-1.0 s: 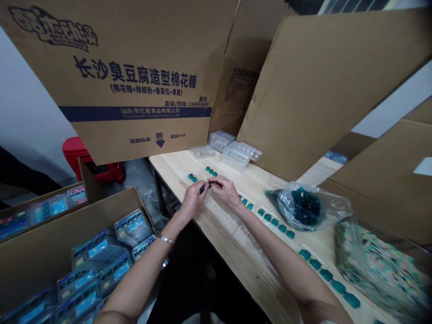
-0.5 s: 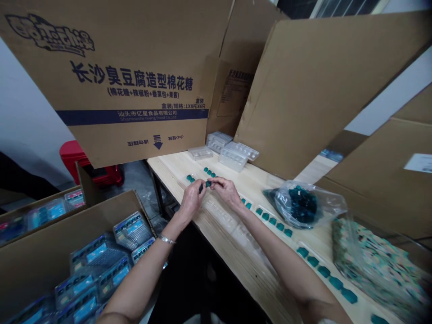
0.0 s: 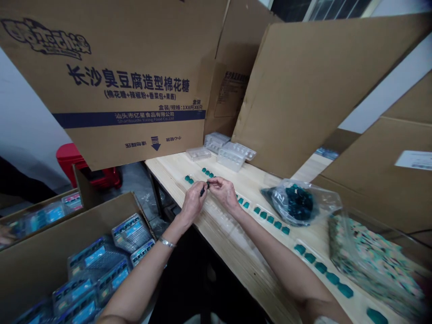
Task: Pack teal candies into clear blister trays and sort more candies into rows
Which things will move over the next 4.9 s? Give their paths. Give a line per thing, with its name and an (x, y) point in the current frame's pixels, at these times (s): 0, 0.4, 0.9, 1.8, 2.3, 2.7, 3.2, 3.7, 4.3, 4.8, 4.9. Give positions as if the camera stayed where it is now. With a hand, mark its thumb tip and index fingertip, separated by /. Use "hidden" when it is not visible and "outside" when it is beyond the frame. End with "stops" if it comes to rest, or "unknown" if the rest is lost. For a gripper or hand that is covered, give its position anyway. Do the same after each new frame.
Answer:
teal wrapped candy: (208, 184) (210, 183) (205, 180) (216, 189) (218, 186) (218, 188) (222, 189) (224, 191) (210, 188) (197, 184) (195, 183)
teal wrapped candy: (203, 191) (203, 190) (199, 187) (211, 195) (211, 191) (213, 192) (216, 193) (219, 193) (198, 198) (188, 201) (189, 201)
left hand: (207, 188)/(210, 188) (208, 187)/(211, 187) (203, 185)/(205, 185) (216, 193)/(218, 193) (217, 190)/(216, 189) (217, 193)/(217, 191) (216, 195)/(220, 192) (223, 194)/(226, 190) (201, 197)/(204, 193) (191, 201)/(195, 199) (191, 201)/(195, 199)
right hand: (209, 186)/(207, 182) (211, 185)/(210, 185) (221, 186)/(220, 186) (219, 190)/(216, 192) (222, 189)/(220, 192) (221, 191)/(221, 192) (225, 193)/(224, 186) (227, 195)/(225, 187) (211, 187)/(210, 186) unknown

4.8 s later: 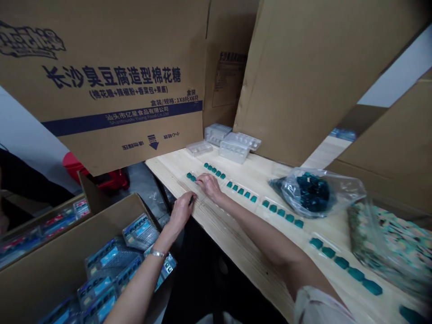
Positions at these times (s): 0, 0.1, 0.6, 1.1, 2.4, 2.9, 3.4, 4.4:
teal wrapped candy: hidden hidden (204, 195) (392, 313) outside outside outside outside
teal wrapped candy: (192, 200) (192, 200) (198, 197) hidden hidden outside outside outside
left hand: (194, 199)/(198, 197) (194, 199)/(198, 198) (201, 185)/(209, 187) (367, 287)/(388, 300) outside outside outside outside

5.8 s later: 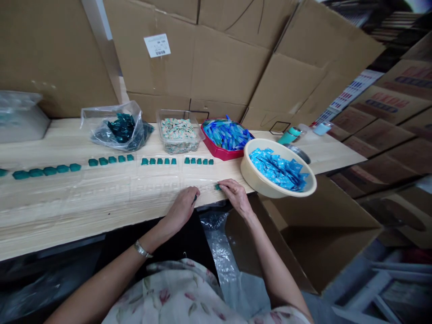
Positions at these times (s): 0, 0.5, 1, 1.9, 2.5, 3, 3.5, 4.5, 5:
teal wrapped candy: (195, 198) (192, 194) (192, 187) (208, 178) (206, 177) (206, 177) (200, 179) (194, 172) (193, 172)
left hand: (196, 198)/(200, 198) (199, 193)/(200, 194) (195, 192)/(201, 188) (205, 176)/(204, 176) (201, 174)/(199, 174) (205, 182)/(205, 177) (196, 179)/(199, 177) (185, 163)/(186, 160) (181, 158)/(182, 156)
right hand: (221, 187)/(217, 185) (218, 189)/(214, 181) (196, 191)/(191, 185) (213, 180)/(213, 180) (212, 180)/(211, 176) (208, 183)/(205, 177) (204, 183)/(204, 178) (198, 176)/(201, 171) (197, 177)/(199, 172)

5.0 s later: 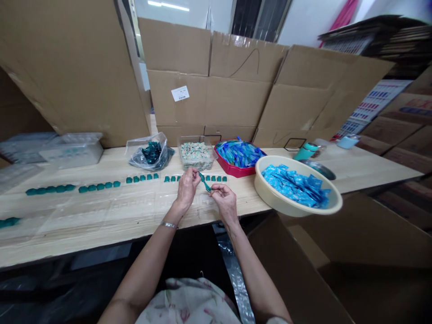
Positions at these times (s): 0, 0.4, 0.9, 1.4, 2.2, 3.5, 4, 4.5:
teal wrapped candy: (207, 187) (215, 194) (216, 189) (211, 190) (204, 188) stops
teal wrapped candy: (202, 177) (181, 164) (206, 195) (201, 193) hidden hidden hidden hidden
left hand: (197, 175)/(198, 173) (181, 166)/(182, 164) (205, 194)/(203, 190) (202, 197)/(206, 189) (203, 192)/(203, 190) stops
right hand: (211, 191)/(213, 187) (218, 197)/(220, 194) (218, 193)/(220, 188) (214, 193)/(215, 189) (207, 192)/(207, 188) stops

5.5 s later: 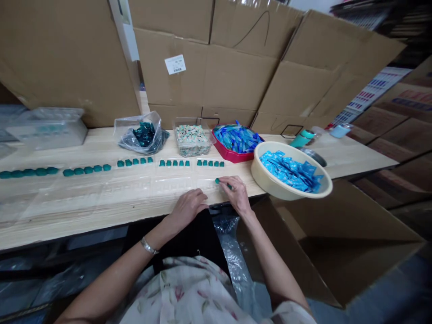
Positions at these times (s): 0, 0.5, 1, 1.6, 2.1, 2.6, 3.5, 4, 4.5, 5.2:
left hand: (209, 205)/(208, 201) (211, 204)/(209, 206) (210, 199)/(209, 198) (212, 197)/(213, 197) (215, 199)/(212, 195) (216, 197)/(212, 193) (216, 197)/(212, 192) (217, 196)/(213, 191) (216, 196)/(218, 185) (216, 196)/(218, 185)
right hand: (221, 183)/(218, 180) (223, 185)/(220, 181) (215, 189)/(211, 188) (218, 186)/(215, 187) (220, 189)/(218, 188) (222, 187)/(220, 189) (220, 188)/(218, 185) (220, 187)/(219, 190) (220, 185)/(218, 187) (223, 187)/(220, 189)

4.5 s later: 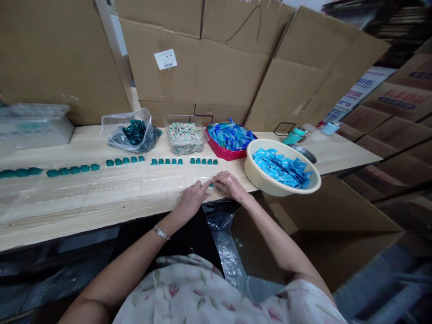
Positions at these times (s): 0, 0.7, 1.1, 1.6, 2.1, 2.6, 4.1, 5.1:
teal wrapped candy: hidden hidden hidden hidden (186, 182) (197, 180) (211, 180) (215, 178)
left hand: (209, 194)/(210, 183) (209, 194)/(211, 183) (209, 194)/(212, 182) (209, 193)/(212, 182) (188, 166)/(195, 171) (187, 164)/(201, 169) (210, 184)/(209, 182) (213, 183)/(214, 180)
right hand: (213, 183)/(211, 185) (215, 185)/(213, 187) (217, 185)/(215, 186) (216, 186)/(213, 188) (202, 190)/(199, 187) (198, 183)/(197, 176) (215, 185)/(214, 180) (220, 184)/(221, 180)

